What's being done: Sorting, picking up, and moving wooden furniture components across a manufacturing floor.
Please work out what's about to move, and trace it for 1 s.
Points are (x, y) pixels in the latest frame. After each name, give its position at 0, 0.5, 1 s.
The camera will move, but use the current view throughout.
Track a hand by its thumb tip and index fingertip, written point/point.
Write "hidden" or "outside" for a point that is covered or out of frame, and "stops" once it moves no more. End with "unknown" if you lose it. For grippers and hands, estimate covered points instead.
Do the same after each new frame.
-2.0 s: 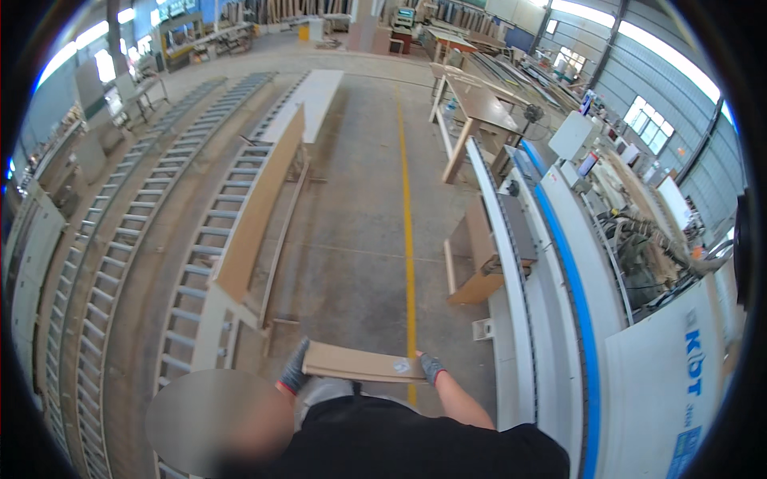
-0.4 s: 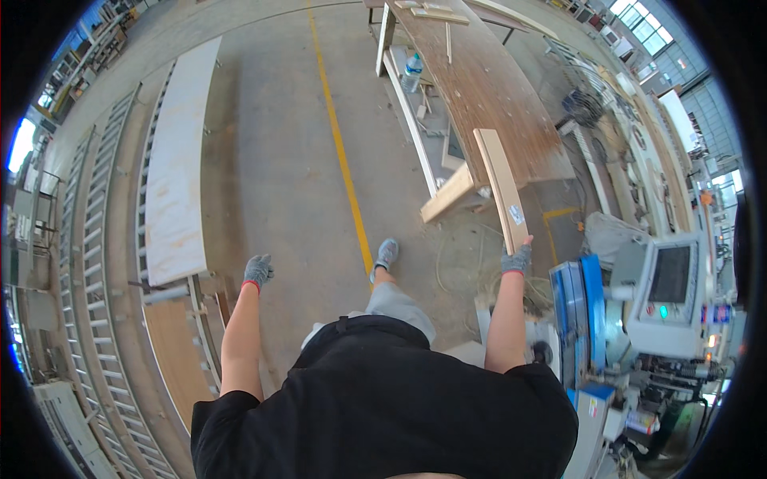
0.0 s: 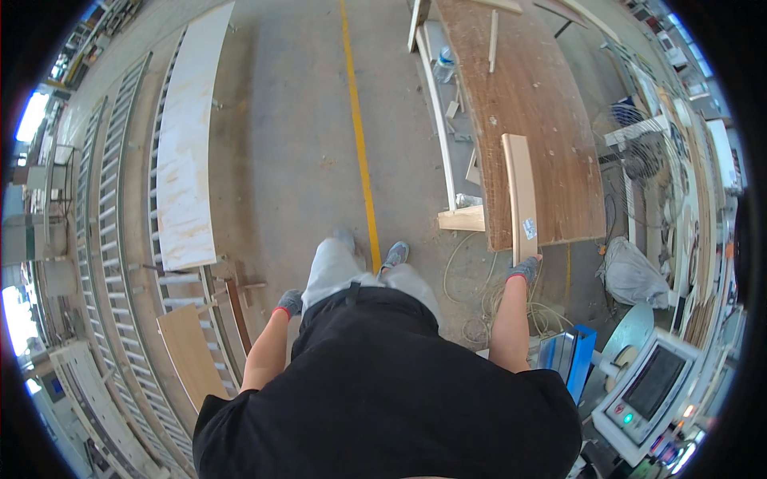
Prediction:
long tan board with label: (520, 199) (546, 189) (546, 189)
left hand: (310, 292)/(307, 297) (321, 218)/(322, 220) (287, 245)/(287, 250)
right hand: (543, 252)/(531, 248) (477, 305)/(483, 307) (473, 125)/(477, 133)

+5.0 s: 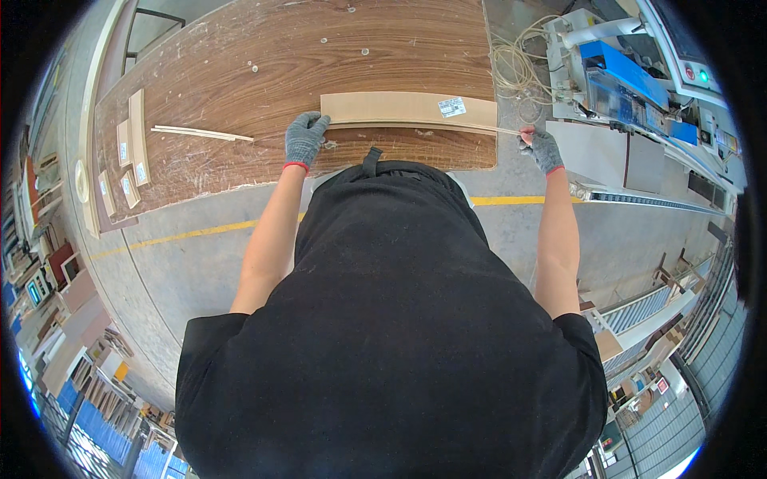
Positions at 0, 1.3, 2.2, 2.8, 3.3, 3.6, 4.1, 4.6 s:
thin pale wooden strip: (422, 123) (418, 122) (410, 122) (397, 161) (314, 215) (334, 146) (329, 92) (310, 97)
left hand: (328, 117)/(322, 117) (325, 122)/(315, 121) (320, 120)/(313, 123) (293, 184)/(324, 173) (320, 266)/(332, 266) (357, 284)/(356, 282) (367, 287)/(363, 293) (369, 276)/(366, 286)
right hand: (521, 131)/(519, 129) (515, 123)/(511, 122) (494, 118)/(489, 117) (506, 130)/(503, 133) (392, 179)/(387, 188) (399, 139)/(392, 145) (363, 93)/(358, 95) (283, 116)/(287, 106)

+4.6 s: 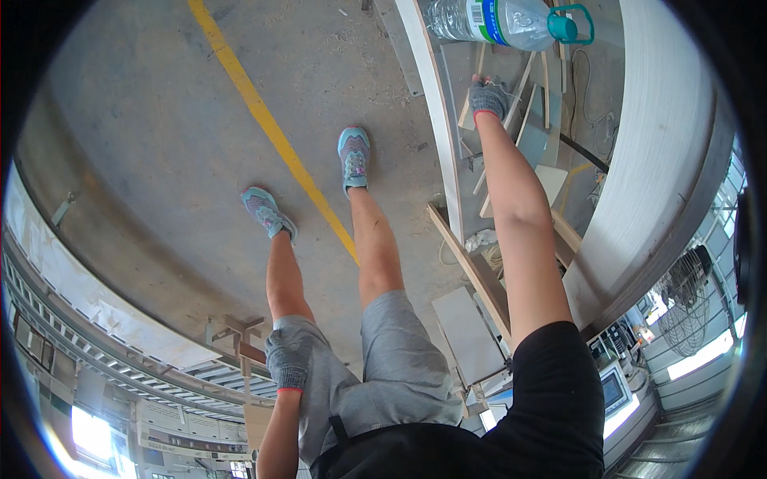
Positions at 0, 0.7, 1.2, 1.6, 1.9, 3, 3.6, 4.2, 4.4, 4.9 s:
thin pale wooden strip: (482, 66) (490, 103) (454, 259) (481, 392) (541, 372) (543, 347) (546, 352) (551, 359) (553, 358) (557, 363)
left hand: (306, 339)/(279, 332) (297, 334)/(273, 331) (270, 328)/(260, 318) (452, 375)/(453, 354) (587, 345)/(582, 333) (575, 304)/(564, 301) (572, 304)/(563, 299) (570, 302)/(562, 297) (573, 306)/(565, 300) (569, 309)/(564, 301)
right hand: (479, 76)/(492, 81) (478, 163)/(483, 166) (447, 311)/(439, 310) (495, 402)/(490, 402) (520, 379)/(519, 376) (520, 353)/(520, 350) (519, 354)/(519, 352) (521, 360)/(517, 353) (520, 355)/(517, 349) (519, 348)/(514, 346)

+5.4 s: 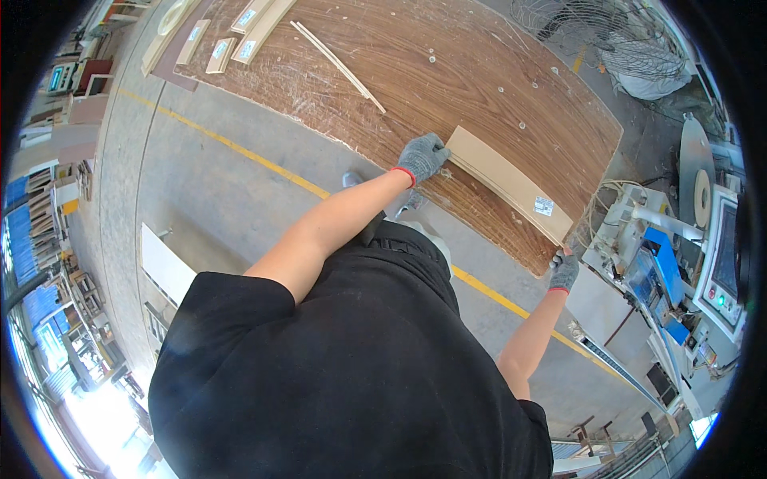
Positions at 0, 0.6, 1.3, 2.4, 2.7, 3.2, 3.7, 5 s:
thin pale wooden strip: (506, 195) (398, 238) (354, 151) (337, 110) stops
flat olive-tan panel: hidden hidden hidden (358, 46) (348, 49) (316, 74) (306, 86) (306, 86)
left hand: (448, 153)/(439, 152) (355, 202)/(355, 200) (322, 270)/(318, 269) (366, 214)/(369, 217) (365, 216)/(367, 219) (366, 216)/(368, 219) (366, 211)/(366, 213) (364, 204)/(364, 206)
right hand: (565, 244)/(563, 247) (518, 265)/(512, 272) (450, 202)/(443, 203) (404, 68)/(415, 55) (376, 63)/(390, 51) (350, 65)/(364, 51) (377, 45)/(391, 40) (374, 43)/(381, 38)

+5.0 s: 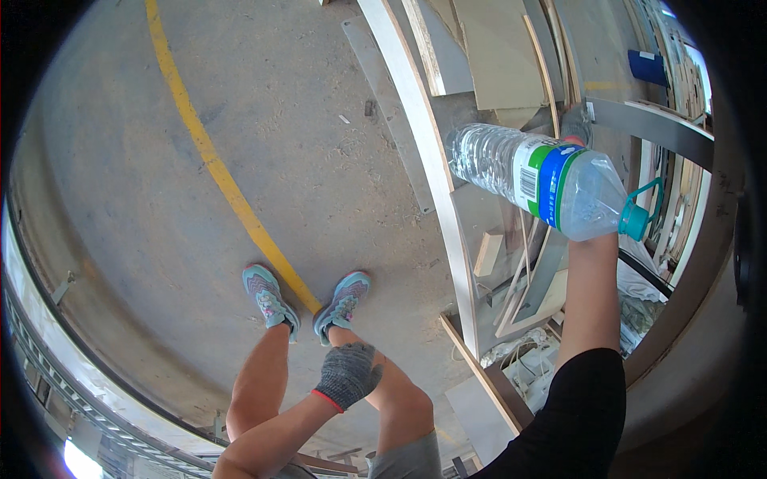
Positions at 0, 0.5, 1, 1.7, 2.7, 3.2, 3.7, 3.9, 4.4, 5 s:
long thin bowed wooden strip: hidden (634, 39) (599, 119) hidden hidden hidden hidden hidden hidden hidden
thin tan wooden strip: hidden hidden (575, 143) (488, 442) (542, 422) (533, 420) (529, 414) stops
left hand: (385, 368)/(371, 353) (389, 368)/(376, 351) (375, 365)/(369, 357) outside (599, 441)/(607, 428) (584, 451)/(593, 443) (593, 437)/(593, 427) (588, 438)/(587, 430) (584, 447)/(586, 436) (584, 449)/(587, 438)
right hand: (578, 98)/(587, 102) (620, 53)/(623, 56) (580, 227)/(590, 227) outside (556, 462)/(567, 459) (541, 457)/(544, 456) (528, 462)/(527, 458) (532, 457)/(532, 454) (538, 455)/(539, 451) (543, 450)/(541, 446)

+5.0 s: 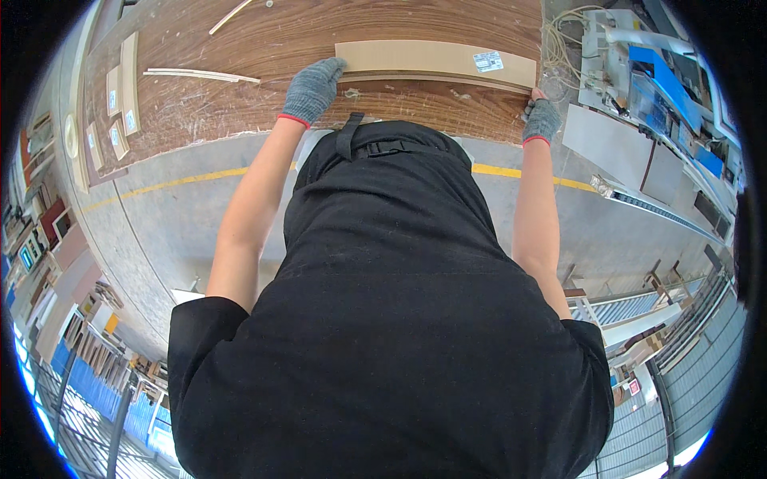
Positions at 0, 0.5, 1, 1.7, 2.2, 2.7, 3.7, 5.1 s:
thin tan wooden strip: (437, 74) (434, 72) (433, 71) (446, 73) (435, 71) (406, 70) (310, 68) (310, 68)
short thin wooden strip: (204, 73) (204, 73) (204, 73) (204, 73) (204, 73) (204, 73) (201, 75) (433, 89)
left hand: (341, 69)/(340, 63) (339, 67)/(338, 61) (346, 68)/(343, 62) (339, 66)/(335, 62) (344, 68)/(342, 67) (330, 68)/(327, 67) (234, 79)/(239, 68) (385, 69)/(393, 64)
right hand: (533, 87)/(530, 86) (539, 86)/(533, 89) (542, 87)/(538, 91) (538, 86)/(531, 88) (537, 87)/(531, 89) (533, 84)/(529, 85) (501, 80)/(495, 83) (493, 100)/(493, 97)

